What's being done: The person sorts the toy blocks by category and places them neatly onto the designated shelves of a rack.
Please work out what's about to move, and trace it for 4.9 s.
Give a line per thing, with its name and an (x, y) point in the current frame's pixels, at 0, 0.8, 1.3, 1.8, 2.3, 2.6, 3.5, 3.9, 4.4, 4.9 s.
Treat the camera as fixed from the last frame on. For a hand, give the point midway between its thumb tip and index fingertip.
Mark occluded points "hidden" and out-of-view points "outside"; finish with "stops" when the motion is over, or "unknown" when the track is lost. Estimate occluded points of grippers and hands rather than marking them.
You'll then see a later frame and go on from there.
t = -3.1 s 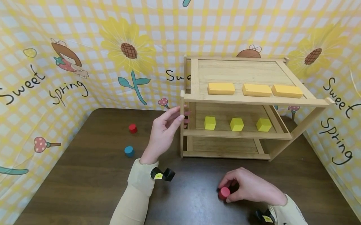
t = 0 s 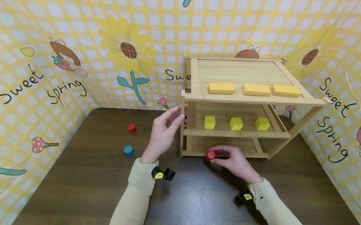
red cylinder block: (210, 156) (210, 148) (208, 145) stops
right hand: (204, 155) (203, 148) (202, 145) (200, 144) (200, 143) (203, 144) (226, 142) (258, 129) (291, 121) (313, 114)

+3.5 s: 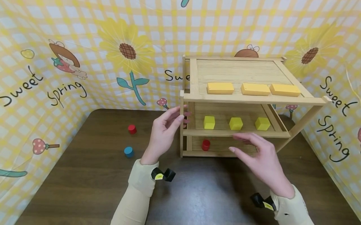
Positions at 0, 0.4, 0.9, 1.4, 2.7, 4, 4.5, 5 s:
left hand: (178, 112) (178, 112) (178, 112) (178, 113) (175, 112) (134, 106) (125, 113) (124, 123)
right hand: (226, 142) (258, 129) (290, 120) (313, 113) (301, 111) stops

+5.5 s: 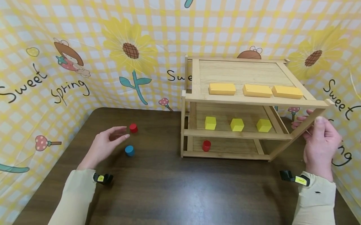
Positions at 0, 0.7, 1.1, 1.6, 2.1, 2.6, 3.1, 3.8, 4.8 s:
red cylinder block: (134, 128) (134, 128) (133, 127) (134, 128) (133, 128) (131, 126) (131, 125) (133, 124) (148, 129)
left hand: (123, 131) (127, 127) (129, 126) (128, 126) (129, 128) (126, 126) (127, 125) (129, 125) (143, 131)

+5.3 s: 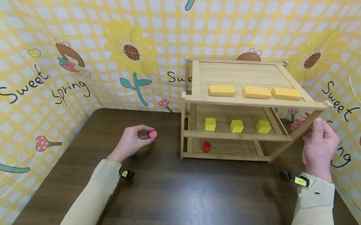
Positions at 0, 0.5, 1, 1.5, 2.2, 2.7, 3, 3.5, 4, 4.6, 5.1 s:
red cylinder block: (153, 134) (155, 141) (161, 148) (166, 152) (175, 160) (182, 164) (188, 166) (199, 171) (209, 170) (215, 165) (219, 161)
left hand: (149, 136) (151, 143) (157, 149) (162, 153) (171, 161) (178, 165) (183, 166) (194, 170) (204, 170) (210, 164) (214, 160)

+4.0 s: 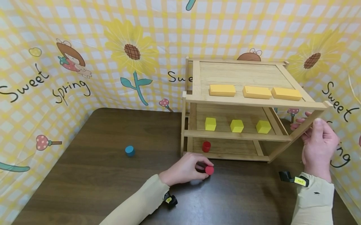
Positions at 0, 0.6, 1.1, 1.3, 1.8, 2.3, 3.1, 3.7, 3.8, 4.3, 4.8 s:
red cylinder block: (209, 170) (215, 164) (219, 160) (221, 158) (223, 152) (226, 147) stops
left hand: (204, 170) (210, 164) (214, 159) (215, 157) (218, 152) (221, 148) (222, 147) (222, 146) (222, 146) (221, 150) (214, 158)

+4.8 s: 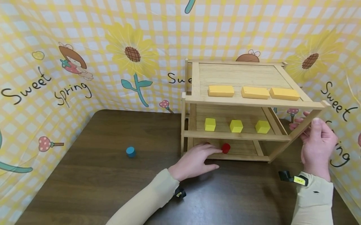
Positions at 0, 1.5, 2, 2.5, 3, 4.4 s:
blue cylinder block: (131, 152) (131, 152) (131, 152) (131, 152) (130, 150) (139, 148)
left hand: (214, 158) (156, 153) (137, 146) (129, 145) (128, 149) (135, 147)

